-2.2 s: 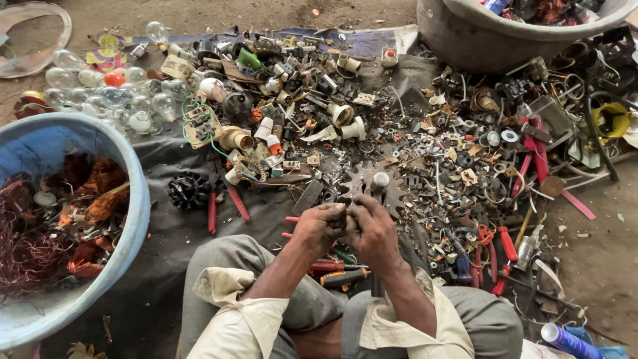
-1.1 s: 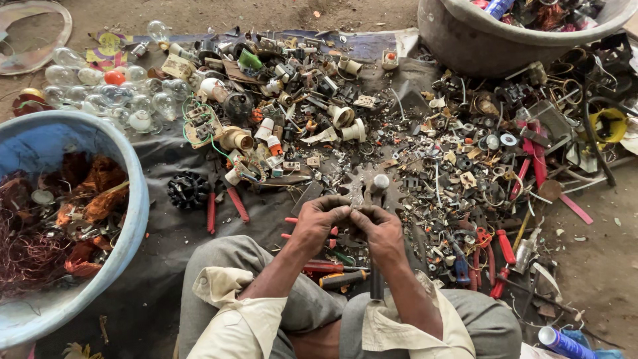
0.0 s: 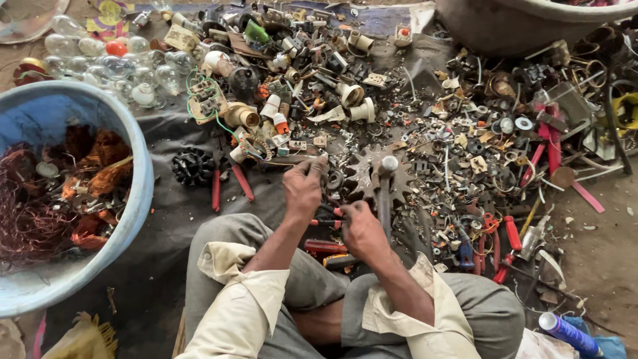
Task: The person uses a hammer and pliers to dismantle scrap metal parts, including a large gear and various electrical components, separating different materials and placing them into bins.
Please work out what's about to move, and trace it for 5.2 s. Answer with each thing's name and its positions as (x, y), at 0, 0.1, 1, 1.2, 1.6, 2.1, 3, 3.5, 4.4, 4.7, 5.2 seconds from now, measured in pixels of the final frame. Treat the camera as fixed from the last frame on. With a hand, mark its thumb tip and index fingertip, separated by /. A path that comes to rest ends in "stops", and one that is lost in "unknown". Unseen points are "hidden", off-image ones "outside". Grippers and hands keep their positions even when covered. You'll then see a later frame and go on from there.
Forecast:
thin metal prying tool: hidden (327, 222) (373, 200) (365, 198) (366, 200) (368, 197) (368, 208) (367, 206) (366, 204) (357, 207) (342, 213)
small dark wire-wound component: (319, 168) (316, 169) (350, 184) (351, 183) (355, 184) (355, 182) (357, 194) (356, 194) (354, 201) (356, 202) (345, 214)
left hand: (323, 157)/(328, 166) (317, 161)/(322, 166) (346, 175)/(356, 176) (348, 178)/(359, 179) (353, 180)/(362, 181) (351, 177)/(362, 178) (356, 193)/(361, 193) (356, 191)/(360, 192) (346, 191)/(354, 195) (353, 198)/(357, 198) (349, 202)/(349, 206)
right hand: (345, 219)/(340, 209) (345, 233)/(341, 229) (382, 221)/(375, 208) (372, 214)/(366, 205) (369, 216)/(367, 202) (371, 217)/(370, 202) (374, 220)/(372, 204) (372, 219)/(368, 220) (365, 210)/(362, 212) (359, 203)/(357, 206) (350, 216)/(354, 210)

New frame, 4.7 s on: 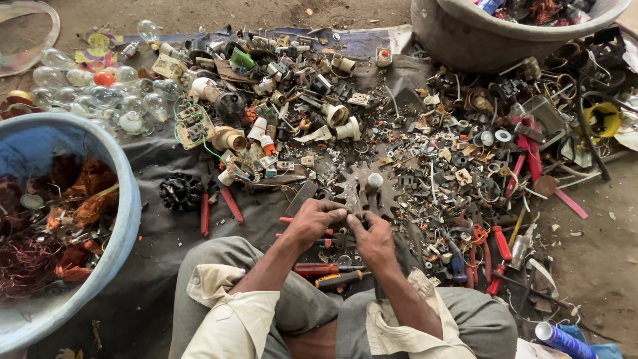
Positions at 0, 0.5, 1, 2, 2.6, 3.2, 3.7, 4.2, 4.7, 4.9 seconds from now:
thin metal prying tool: (347, 221) (332, 227) (343, 222) (339, 214) (350, 212) (354, 208) (345, 214) hidden hidden hidden
small dark wire-wound component: (346, 215) (335, 228) (336, 225) (334, 226) (340, 218) (344, 218) (340, 219) (350, 217) (351, 217) (345, 216)
left hand: (343, 212)/(347, 212) (339, 216)/(339, 220) (343, 211)/(346, 224) (341, 214)/(342, 221) (340, 198)/(338, 219) (344, 204)/(348, 215) (340, 203)/(344, 218) (349, 213)/(352, 215) (347, 212)/(350, 215) (341, 208)/(343, 209)
right hand: (349, 216)/(347, 219) (340, 231)/(343, 224) (342, 227)/(344, 221) (341, 228)/(341, 223) (349, 218)/(346, 215) (351, 218)/(350, 213) (345, 221)/(344, 216) (359, 209)/(357, 207) (360, 209)/(358, 208) (359, 214)/(356, 218)

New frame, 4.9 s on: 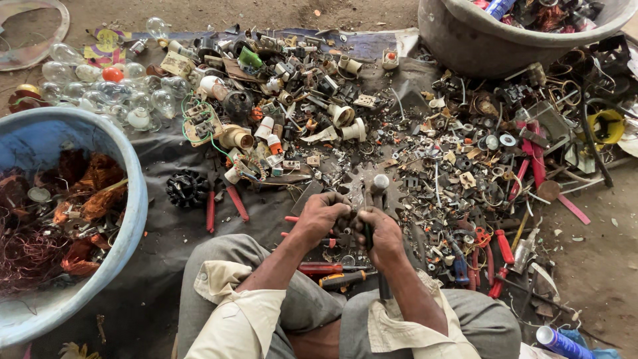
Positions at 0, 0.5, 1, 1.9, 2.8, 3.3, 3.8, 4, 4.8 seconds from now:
small dark wire-wound component: (352, 215) (328, 198) (354, 215) hidden (361, 230) (361, 215) (357, 219) (363, 217) (358, 216)
left hand: (348, 207)/(350, 209) (327, 192)/(331, 193) (354, 210)/(357, 208) (259, 198)/(257, 184) (359, 241)/(361, 211) (352, 207)/(359, 204) (351, 206)/(351, 214) (353, 209)/(357, 211) (352, 213)/(356, 209)
right hand: (365, 213)/(362, 218) (354, 219)/(354, 227) (361, 213)/(353, 215) (376, 222)/(371, 204) (369, 240)/(365, 232) (368, 215)/(363, 221) (363, 220)/(362, 217) (366, 218)/(363, 217) (363, 223)/(361, 220)

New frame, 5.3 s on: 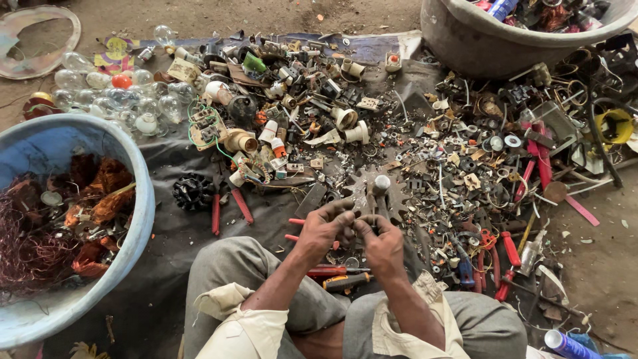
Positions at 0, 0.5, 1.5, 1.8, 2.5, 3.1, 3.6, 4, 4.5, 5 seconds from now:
thin metal prying tool: hidden hidden hidden hidden hidden (339, 231) (359, 217) hidden hidden hidden
small dark wire-wound component: (355, 216) (357, 218) (336, 212) (337, 206) hidden hidden hidden hidden hidden hidden
small black electrical part: hidden hidden hidden hidden hidden (304, 112) (305, 167) (349, 213) (361, 231) (360, 242)
left hand: (347, 213)/(351, 215) (346, 211)/(350, 220) (335, 201)/(340, 218) (331, 195)/(335, 195) (217, 162)/(215, 163) (316, 122)/(313, 130) (304, 160)/(302, 154) (343, 216)/(347, 199) (355, 230)/(359, 217) (354, 239)/(358, 228)
right hand: (358, 222)/(355, 222) (358, 222)/(356, 221) (388, 209)/(386, 205) (409, 200)/(409, 197) (355, 227)/(352, 222) (344, 240)/(343, 233) (353, 223)/(350, 217) (365, 216)/(359, 215) (369, 228)/(364, 231) (369, 238)/(365, 238)

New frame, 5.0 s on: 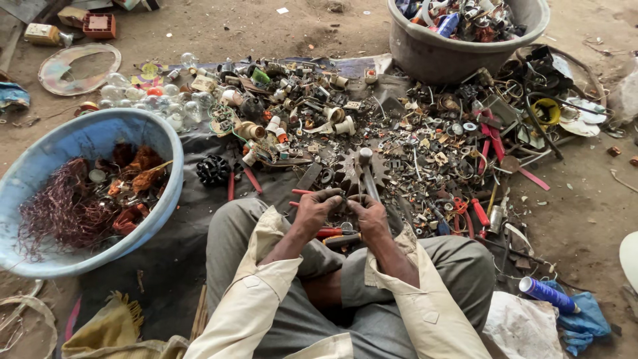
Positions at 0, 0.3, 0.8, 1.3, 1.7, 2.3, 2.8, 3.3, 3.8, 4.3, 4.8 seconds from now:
metal hammer with dark handle: (370, 182) (370, 182) (370, 182) (370, 182) (370, 182) (370, 182) (370, 182) (366, 182) (356, 165) (363, 168) (348, 176)
small black electrical part: (344, 202) (344, 201) (337, 197) (337, 195) (321, 193) (315, 177) (312, 166) (331, 163) (331, 158) (333, 162) (328, 159)
left hand: (338, 197)/(341, 190) (339, 198)/(342, 192) (330, 185)/(335, 190) (328, 180)/(333, 183) (311, 178)/(318, 182) (318, 178)/(322, 176) (319, 166)/(317, 157) (331, 167)/(332, 154) (332, 168)/(322, 139) (331, 169)/(325, 144) (329, 166)/(325, 144)
right hand: (351, 199)/(348, 201) (351, 198)/(348, 201) (345, 197)/(346, 195) (349, 195)/(347, 190) (354, 194)/(354, 188) (307, 172)/(306, 166) (360, 169)/(362, 174) (358, 193)/(377, 185) (349, 174)/(356, 165) (352, 175)/(357, 168) (349, 182)/(352, 184)

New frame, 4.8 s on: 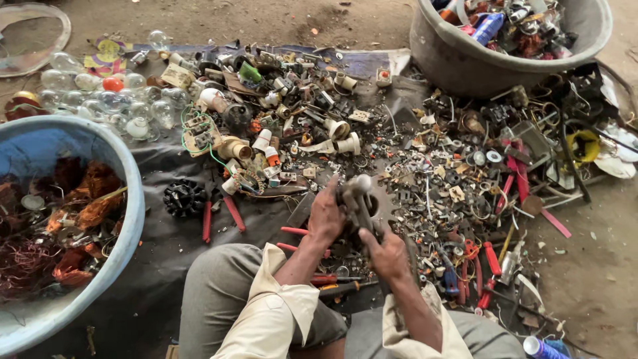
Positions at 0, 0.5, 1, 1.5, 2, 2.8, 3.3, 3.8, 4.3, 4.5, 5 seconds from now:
metal hammer with dark handle: (364, 219) (383, 216) (368, 231) stops
small black electrical part: (341, 195) (339, 196) (336, 204) (355, 217) (345, 198) (347, 190) hidden hidden hidden hidden hidden
small round copper-tipped part: hidden hidden hidden hidden hidden hidden hidden hidden (317, 130) (313, 135) (344, 169)
left hand: (341, 203)/(338, 177) (339, 199)/(338, 185) (338, 198)/(344, 189) (360, 218)/(362, 221) (350, 199)/(345, 195) (351, 190)/(345, 183) (335, 193)/(331, 192) (298, 138)/(292, 150) (321, 136)/(321, 130) (313, 140)/(313, 136) (340, 168)/(344, 162)
right hand: (367, 234)/(368, 231) (376, 226)/(377, 230) (378, 228)/(380, 239) (384, 220)/(378, 220) (400, 220)/(402, 208) (381, 219)/(380, 213) (382, 222)/(379, 218) (377, 221)/(375, 219) (372, 226)/(369, 223) (361, 231)/(361, 225) (341, 244)/(347, 226)

